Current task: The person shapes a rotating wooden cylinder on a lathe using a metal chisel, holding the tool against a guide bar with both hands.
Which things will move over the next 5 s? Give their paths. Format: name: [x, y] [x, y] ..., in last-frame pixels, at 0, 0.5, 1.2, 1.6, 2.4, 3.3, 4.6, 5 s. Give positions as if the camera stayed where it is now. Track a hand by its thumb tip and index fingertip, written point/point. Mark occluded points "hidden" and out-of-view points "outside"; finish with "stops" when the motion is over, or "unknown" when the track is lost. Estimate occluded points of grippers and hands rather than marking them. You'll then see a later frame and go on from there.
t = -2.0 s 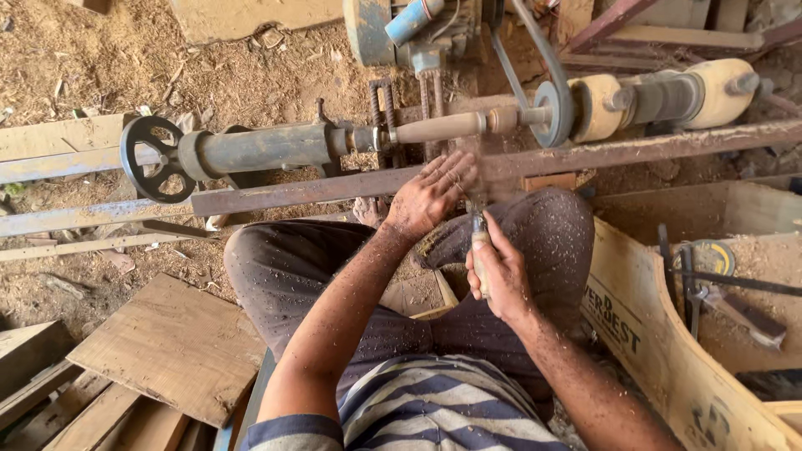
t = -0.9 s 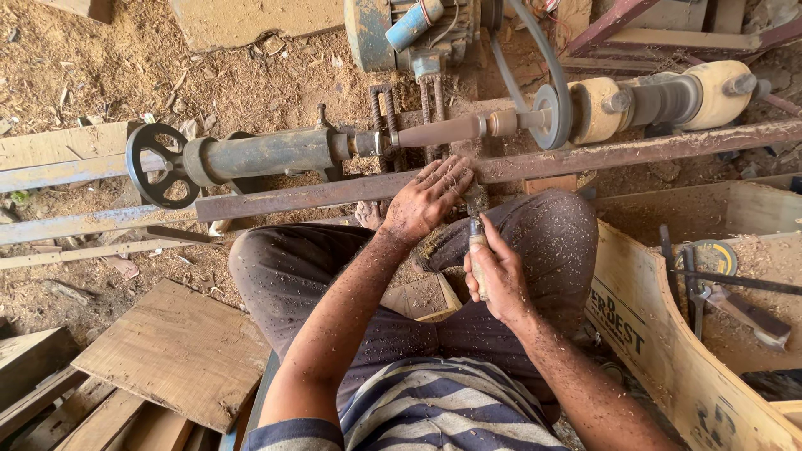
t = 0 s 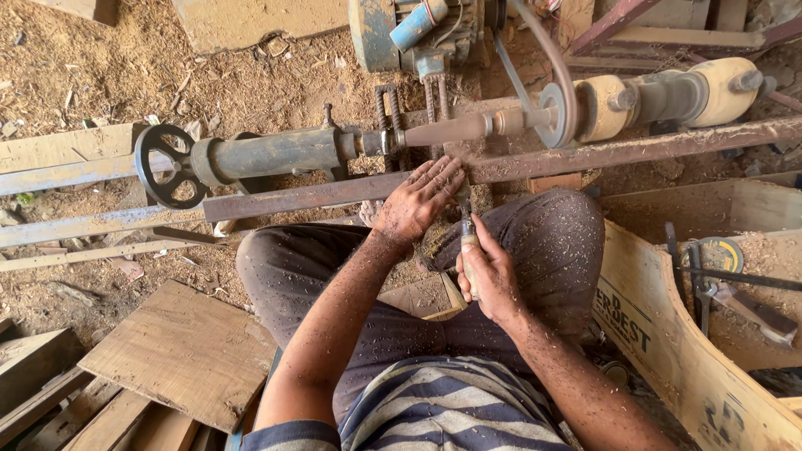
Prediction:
flat metal chisel with wooden handle: [466, 222] [456, 223] [441, 229] [437, 229] [489, 215] [479, 208] [488, 210] [493, 212]
left hand: [442, 205]/[461, 172] [439, 206]/[452, 172] [423, 207]/[437, 175] [416, 205]/[433, 176] [473, 201]/[484, 162] [462, 184]/[477, 153] [467, 189]/[480, 154] [476, 190]/[482, 155]
right hand: [468, 249]/[473, 216] [457, 250]/[464, 216] [440, 254]/[448, 220] [441, 256]/[449, 221] [494, 246]/[501, 213] [481, 241]/[491, 206] [491, 238]/[498, 205] [498, 238]/[502, 206]

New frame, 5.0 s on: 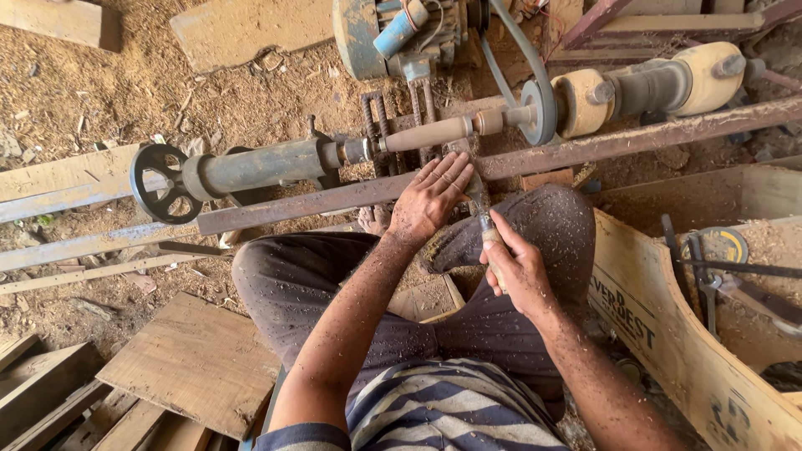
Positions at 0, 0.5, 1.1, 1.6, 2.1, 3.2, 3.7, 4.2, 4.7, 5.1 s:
flat metal chisel with wooden handle: [485, 219] [490, 219] [495, 216] [495, 216] [478, 223] [463, 223] [448, 228] [432, 234] [417, 237] [410, 239]
left hand: [467, 198]/[471, 163] [470, 198]/[472, 163] [473, 198]/[472, 164] [467, 193]/[472, 163] [459, 201]/[468, 165] [448, 205]/[455, 166] [432, 206]/[440, 171] [417, 212]/[423, 177] [397, 213]/[407, 181] [391, 217]/[400, 182]
right hand: [490, 247]/[495, 213] [497, 245]/[500, 212] [506, 242]/[505, 209] [505, 242]/[507, 207] [480, 250]/[487, 218] [465, 252]/[473, 218] [448, 256]/[458, 223] [432, 263]/[442, 229] [416, 267]/[428, 232] [407, 269]/[421, 234]

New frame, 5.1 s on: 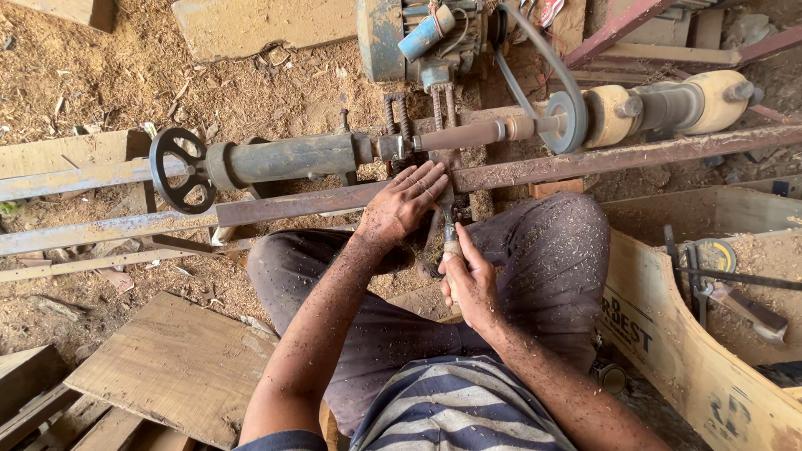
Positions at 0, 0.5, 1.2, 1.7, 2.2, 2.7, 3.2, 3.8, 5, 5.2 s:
flat metal chisel with wooden handle: [450, 229] [432, 229] [423, 228] [425, 228] [426, 227] [431, 228] [435, 228] [443, 227] [465, 220] [467, 221]
left hand: [429, 208]/[444, 173] [410, 204]/[432, 173] [400, 196]/[428, 172] [400, 196]/[428, 171] [405, 198]/[429, 171] [411, 201]/[430, 171] [416, 203]/[433, 172] [426, 204]/[442, 172] [449, 202]/[459, 166] [449, 202]/[460, 167]
right hand: [448, 258]/[458, 225] [427, 259]/[442, 227] [415, 258]/[434, 226] [418, 257]/[435, 224] [422, 257]/[438, 224] [427, 257]/[441, 225] [431, 257]/[445, 225] [440, 256]/[452, 225] [467, 249]/[473, 217] [467, 249]/[475, 218]

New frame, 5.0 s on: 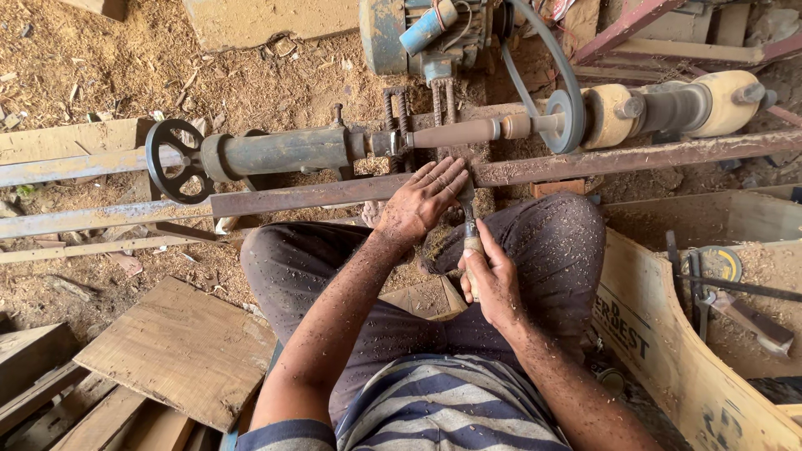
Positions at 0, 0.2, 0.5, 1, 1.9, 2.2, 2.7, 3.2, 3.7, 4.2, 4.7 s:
flat metal chisel with wooden handle: [470, 224] [472, 225] [476, 225] [483, 224] [503, 226] [508, 253] [579, 254] [590, 274] [586, 273] [572, 266] [563, 263]
left hand: [454, 205]/[466, 169] [454, 205]/[467, 169] [452, 201]/[472, 169] [460, 200]/[480, 168] [481, 212]/[493, 178] [431, 261]/[411, 252] [461, 109]/[459, 70] [466, 128]/[462, 100] [471, 125]/[462, 104] [484, 117]/[472, 107] [483, 115]/[472, 105]
right hand: [470, 255]/[478, 221] [470, 255]/[480, 222] [475, 254]/[485, 222] [483, 253]/[493, 221] [506, 257]/[514, 225] [515, 287]/[521, 253] [572, 292]/[587, 260] [583, 309]/[600, 279] [579, 308]/[595, 278] [569, 302]/[583, 270] [565, 298]/[573, 267]

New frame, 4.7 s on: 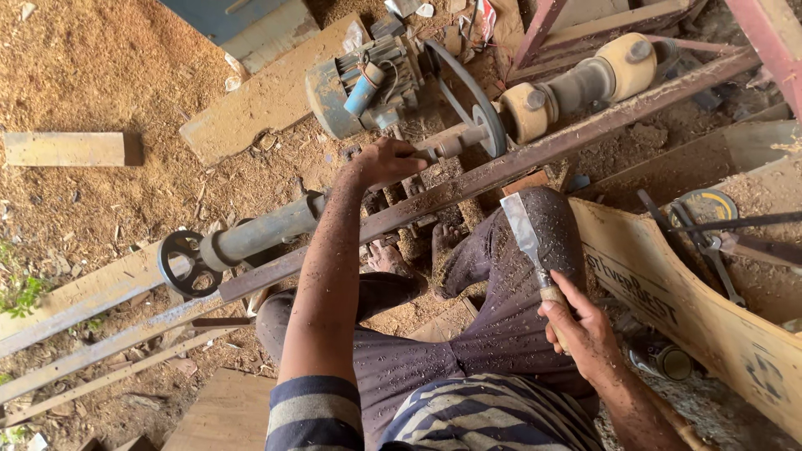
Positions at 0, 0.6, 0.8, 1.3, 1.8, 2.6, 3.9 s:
flat metal chisel with wooden handle: [540, 273] [526, 274] [527, 275] [508, 272] [500, 272] [467, 247] [471, 244]
left hand: [426, 166]/[419, 159] [432, 161]/[425, 160] [434, 161]/[426, 157] [422, 170]/[415, 163] [426, 169]/[422, 166] [460, 244]/[459, 207] [455, 231]/[453, 199]
right hand: [548, 306]/[553, 273] [538, 311]/[542, 275] [539, 312]/[543, 275] [519, 308]/[522, 271] [512, 304]/[514, 269] [477, 271]/[477, 241] [483, 267]/[480, 240]

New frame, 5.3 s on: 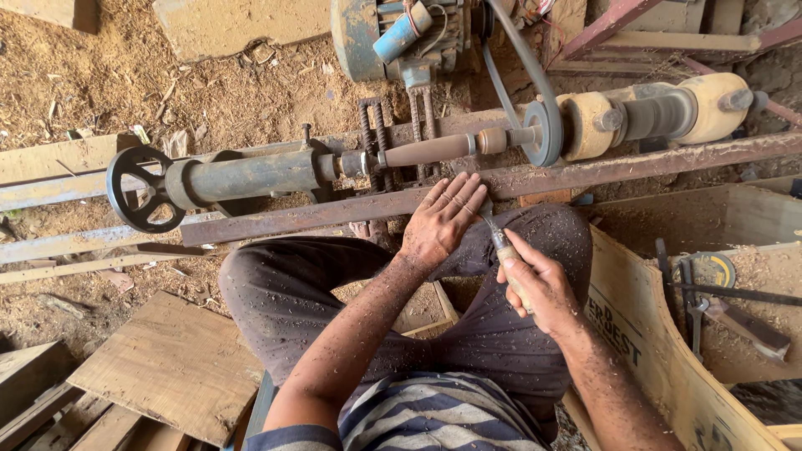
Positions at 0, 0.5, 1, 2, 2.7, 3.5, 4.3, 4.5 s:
flat metal chisel with wooden handle: [496, 234] [507, 232] [510, 230] [510, 231] [498, 235] [482, 241] [465, 247] [462, 249]
left hand: [471, 217]/[482, 183] [482, 214]/[487, 183] [479, 213]/[489, 184] [481, 215]/[490, 183] [467, 215]/[485, 184] [459, 217]/[477, 186] [449, 224]/[462, 191] [444, 223]/[459, 192]
right hand: [510, 262]/[507, 232] [524, 256]/[519, 227] [528, 254]/[521, 225] [526, 256]/[521, 227] [509, 266]/[509, 233] [488, 271]/[490, 238] [467, 277]/[472, 243] [464, 279]/[470, 245]

